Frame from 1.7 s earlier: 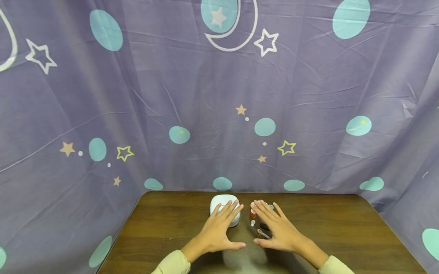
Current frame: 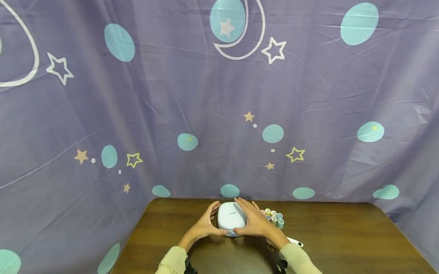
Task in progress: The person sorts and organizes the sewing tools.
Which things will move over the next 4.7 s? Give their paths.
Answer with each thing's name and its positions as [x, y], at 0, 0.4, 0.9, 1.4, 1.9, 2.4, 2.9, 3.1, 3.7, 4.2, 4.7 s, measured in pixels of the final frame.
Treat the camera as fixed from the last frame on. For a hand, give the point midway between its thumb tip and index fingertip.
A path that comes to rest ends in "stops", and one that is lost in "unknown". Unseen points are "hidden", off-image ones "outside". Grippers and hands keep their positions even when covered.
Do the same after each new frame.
left hand: [217, 216] [218, 217] [221, 222] stops
right hand: [230, 215] [229, 215] [230, 220] [232, 223] [232, 223] [232, 225] [231, 225] [232, 225] [232, 226] [232, 224] [231, 219]

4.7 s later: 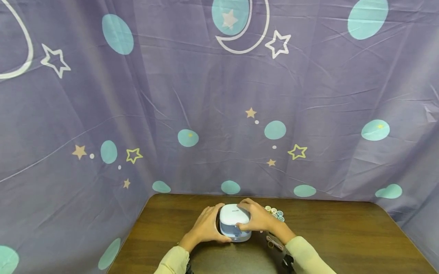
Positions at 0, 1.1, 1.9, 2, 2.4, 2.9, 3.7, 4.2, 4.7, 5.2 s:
right hand: [232, 216] [234, 198] [241, 187] [242, 186] [246, 187] [246, 187] [244, 185] [240, 201] [239, 214] [236, 221]

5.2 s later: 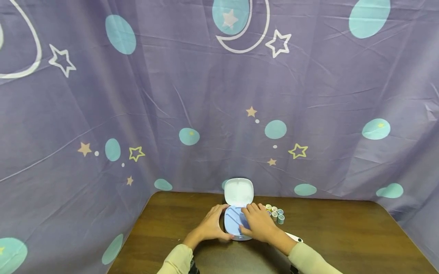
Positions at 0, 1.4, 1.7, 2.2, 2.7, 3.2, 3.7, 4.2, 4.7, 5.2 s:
blue plastic divider tray: [239, 221] [239, 220] [239, 221] [239, 221] [241, 218] [251, 209] [269, 204] [291, 201] [303, 209] [303, 215]
right hand: [237, 219] [237, 221] [237, 221] [237, 221] [240, 218] [249, 210] [267, 204] [289, 202] [300, 209] [300, 215]

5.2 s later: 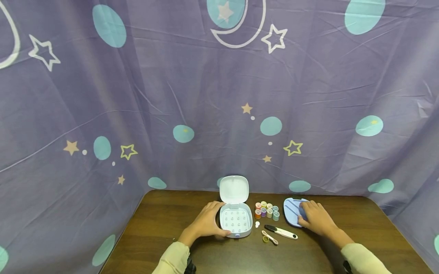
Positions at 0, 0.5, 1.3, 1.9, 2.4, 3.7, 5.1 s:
right hand: [295, 212] [294, 214] [294, 215] [293, 215] [287, 207] [273, 215] [272, 217]

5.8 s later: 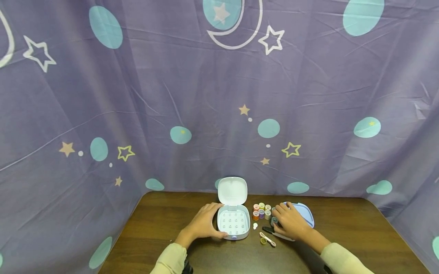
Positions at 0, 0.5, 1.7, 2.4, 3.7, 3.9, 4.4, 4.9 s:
teal green thread spool: [274, 221] [275, 221] [254, 214] [240, 208] [225, 217] stops
right hand: [269, 219] [270, 219] [249, 212] [234, 208] [220, 218] stops

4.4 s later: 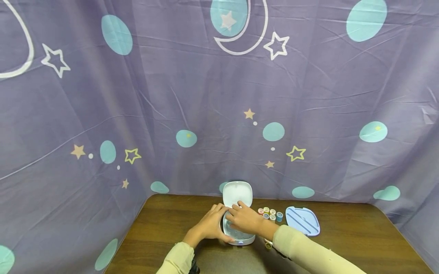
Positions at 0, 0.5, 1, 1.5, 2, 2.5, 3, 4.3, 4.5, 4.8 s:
right hand: [224, 222] [225, 222] [223, 223] [224, 220] [235, 216] [251, 207] [269, 207] [277, 216] stops

